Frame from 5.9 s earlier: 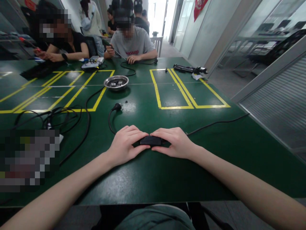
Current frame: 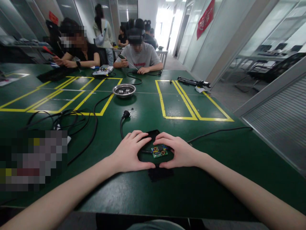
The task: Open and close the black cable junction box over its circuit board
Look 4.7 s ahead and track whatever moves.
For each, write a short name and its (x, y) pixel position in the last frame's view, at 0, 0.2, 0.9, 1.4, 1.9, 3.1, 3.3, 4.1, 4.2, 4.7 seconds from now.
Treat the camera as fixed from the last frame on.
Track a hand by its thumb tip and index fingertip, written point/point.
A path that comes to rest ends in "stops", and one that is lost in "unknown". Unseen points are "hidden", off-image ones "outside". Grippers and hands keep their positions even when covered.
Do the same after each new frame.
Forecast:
black junction box base: (160, 172) (157, 170) (155, 154) (156, 151) (156, 150) (157, 154) (156, 153) (155, 151) stops
green circuit board with black power cable: (159, 151) (159, 151) (155, 143) (155, 140) stops
left hand: (154, 168)/(152, 141) (152, 163)/(154, 141) (144, 143)/(145, 144) (143, 138)/(146, 138) (145, 142)/(147, 136) (144, 142)/(146, 138) (144, 140)/(146, 138) stops
right hand: (160, 167)/(153, 146) (158, 161)/(152, 142) (158, 148)/(153, 138) (155, 146)/(152, 134) (154, 153)/(153, 136) (156, 152)/(153, 131) (156, 151)/(152, 131) (155, 147)/(154, 133) stops

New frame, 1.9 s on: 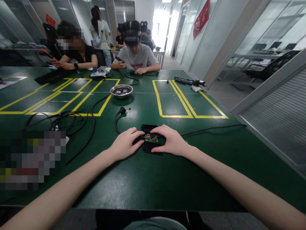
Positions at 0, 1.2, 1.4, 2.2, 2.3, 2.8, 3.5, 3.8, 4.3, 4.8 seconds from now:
black junction box base: (153, 148) (153, 152) (153, 151) (152, 150) (152, 149) (152, 148) (152, 148) (152, 150) (150, 143) (150, 142)
green circuit board with black power cable: (152, 138) (152, 138) (152, 138) (151, 137) (151, 137) (151, 137) (151, 136) (152, 147) (149, 140) (150, 139)
left hand: (142, 141)/(144, 135) (142, 141)/(144, 137) (141, 139)/(143, 137) (141, 138)/(143, 137) (141, 138)/(143, 136) (141, 137)/(144, 135) (141, 137)/(143, 135) (139, 145)/(140, 146) (139, 141)/(139, 141) (139, 140)/(140, 140)
right hand: (151, 151)/(150, 135) (153, 150)/(150, 130) (153, 149)/(149, 130) (153, 146)/(151, 131) (152, 145)/(151, 132) (151, 145)/(151, 131) (160, 134)/(164, 139) (161, 140)/(167, 146) (158, 137)/(162, 142) (160, 136)/(160, 140)

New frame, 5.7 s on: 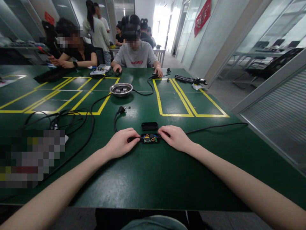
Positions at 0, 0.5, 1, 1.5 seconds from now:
left hand: (138, 139)/(140, 141) (138, 137)/(140, 139) (138, 137)/(139, 139) (139, 133)/(144, 127)
right hand: (160, 133)/(159, 136) (159, 133)/(159, 134) (160, 132)/(159, 134) (159, 129)/(154, 124)

